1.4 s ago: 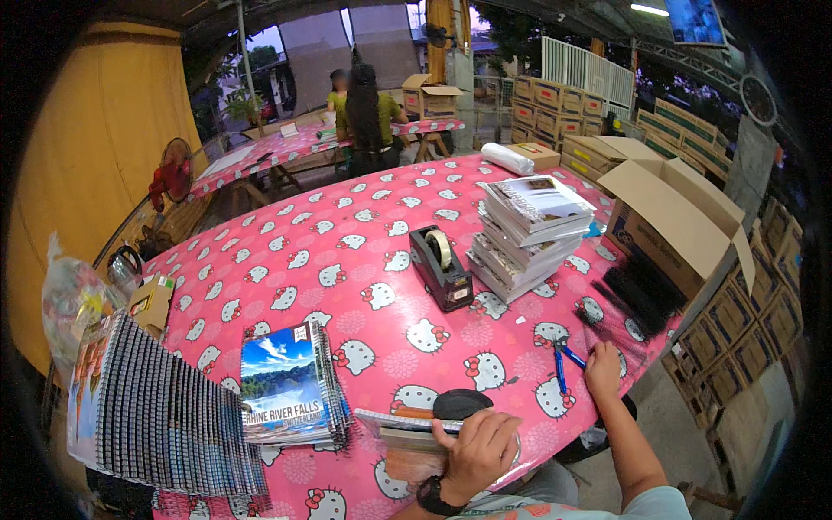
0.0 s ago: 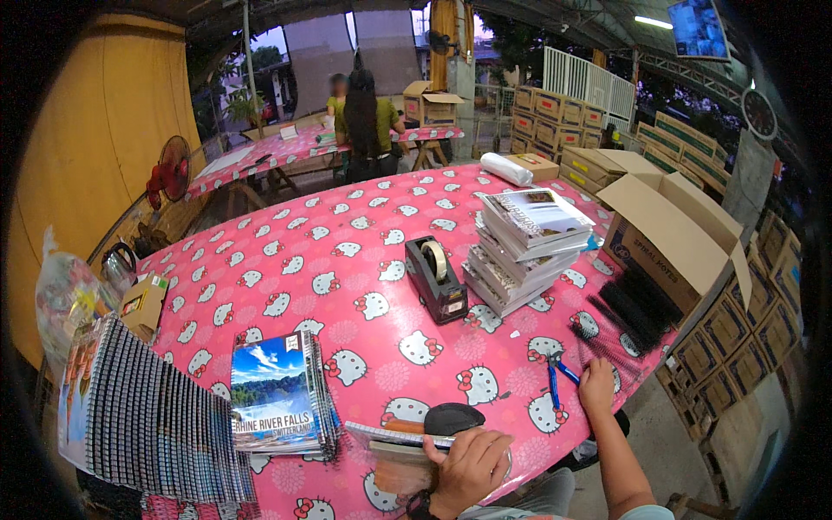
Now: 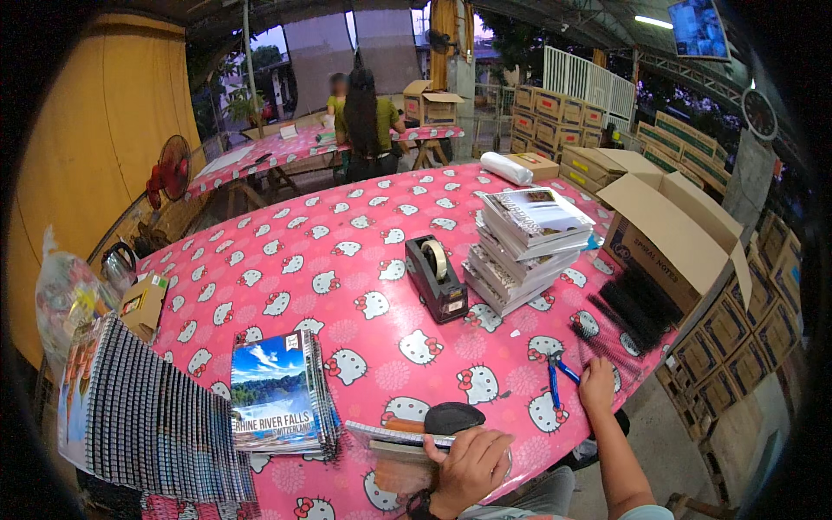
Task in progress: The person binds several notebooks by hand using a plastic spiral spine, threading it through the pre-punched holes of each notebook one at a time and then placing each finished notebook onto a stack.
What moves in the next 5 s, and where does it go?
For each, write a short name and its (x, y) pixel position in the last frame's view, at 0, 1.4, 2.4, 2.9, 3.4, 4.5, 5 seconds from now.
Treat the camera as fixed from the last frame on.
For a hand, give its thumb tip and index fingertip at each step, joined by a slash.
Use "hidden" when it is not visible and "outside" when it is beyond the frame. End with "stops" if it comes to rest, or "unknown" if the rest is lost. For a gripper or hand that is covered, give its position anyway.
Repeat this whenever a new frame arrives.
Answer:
black plastic spiral coil: hidden hidden hidden hidden (616, 318) (522, 439) (522, 464)
left hand: (508, 450)/(508, 437) (501, 435)/(502, 428) (495, 428)/(496, 425) (496, 429)/(499, 424) (500, 436)/(502, 422) (488, 446)/(491, 434) (495, 467)/(499, 451)
right hand: (589, 369)/(593, 366) outside (580, 345)/(589, 337) (580, 339)/(589, 333) (601, 325)/(603, 319) (519, 438)/(504, 425) (454, 417)/(444, 393)

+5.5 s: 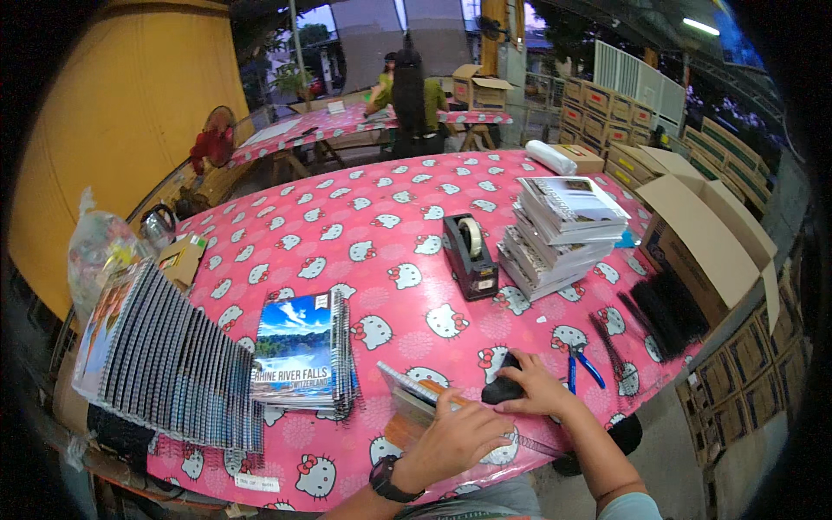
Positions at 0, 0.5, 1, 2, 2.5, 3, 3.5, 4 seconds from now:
notebook with waterfall cover: (419, 391) (411, 389) (409, 394) (445, 402) (446, 401) (450, 404) (468, 439) (482, 439)
black plastic spiral coil: (536, 446) (530, 444) (523, 443) (502, 428) (480, 414) (460, 399) (472, 405) (474, 408)
black rubber pad: (504, 383) (501, 387) (532, 423) (454, 390) (425, 380) (408, 374) (416, 398) (416, 398)
left hand: (506, 441)/(507, 428) (506, 445)/(507, 420) (486, 436)/(478, 387) (405, 381)/(380, 345) (397, 375)/(388, 348) (399, 378)/(395, 352) (461, 406)/(456, 387) (484, 413)/(477, 399)
right hand: (501, 404)/(505, 366) (501, 405)/(498, 378) (540, 435)/(514, 413) (479, 391)/(463, 378) (450, 371)/(441, 365) (443, 369)/(433, 355) (475, 417)/(482, 392) (480, 425)/(496, 402)

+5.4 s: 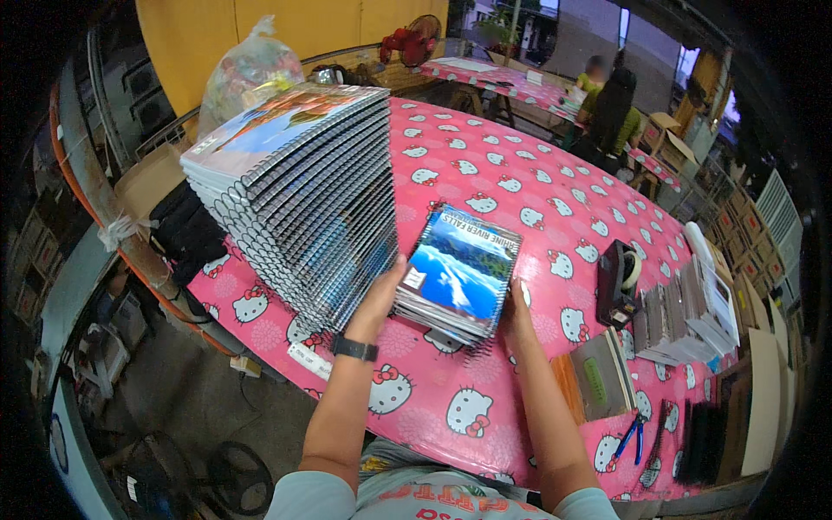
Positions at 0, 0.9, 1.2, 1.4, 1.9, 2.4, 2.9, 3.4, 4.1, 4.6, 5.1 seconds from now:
notebook with waterfall cover: (460, 266) (461, 270) (455, 276) (461, 280) (465, 267) (490, 303) (488, 296) (483, 293) (486, 285) (477, 282) (488, 277)
black plastic spiral coil: (502, 289) (510, 288) (502, 299) (498, 317) (506, 297) (506, 354) (503, 341) (492, 337) (500, 328) (500, 322) (509, 311)
short stack of spiral notebooks: (454, 289) (458, 285) (455, 292) (461, 296) (464, 283) (489, 315) (489, 312) (484, 308) (488, 300) (479, 302) (490, 297)
left hand: (407, 257)/(420, 265) (370, 285)/(405, 276) (364, 293)/(398, 281) (363, 286)/(396, 278) (374, 281)/(399, 274) (403, 270)/(435, 278) (414, 252)/(439, 255) (400, 269)/(422, 262) (403, 264)/(428, 262) (395, 262)/(422, 259) (411, 243)/(437, 254)
right hand: (526, 277)/(499, 274) (522, 235)/(496, 238) (524, 243)/(498, 241) (533, 253)/(506, 253) (522, 242)/(500, 246) (576, 309)/(552, 315) (573, 294)/(557, 295) (571, 305)/(545, 303) (566, 279)/(551, 285) (650, 411)/(651, 407) (504, 350)/(507, 342)

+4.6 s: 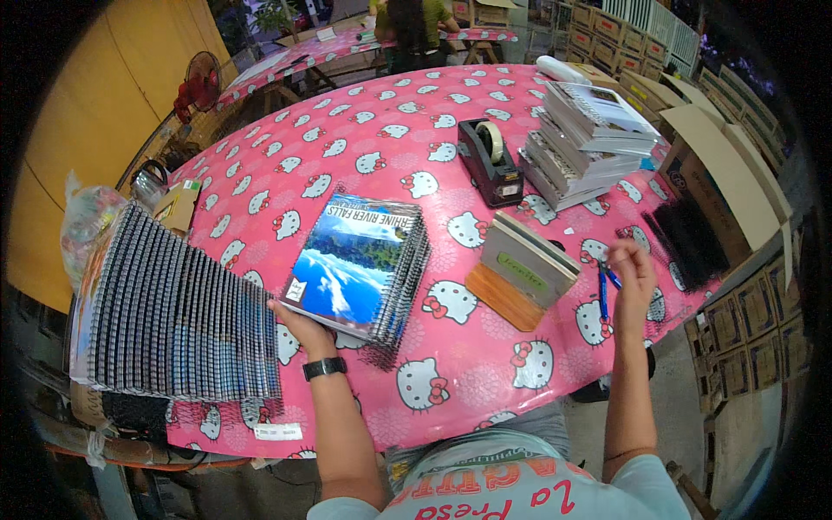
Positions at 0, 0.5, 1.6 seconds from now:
black plastic spiral coil: (395, 278) (390, 267) (376, 268)
left hand: (266, 303)/(291, 279) (267, 276)/(300, 265) (261, 290)/(282, 276)
right hand: (598, 265)/(596, 260) (401, 311)/(412, 293) (607, 291)/(616, 279)

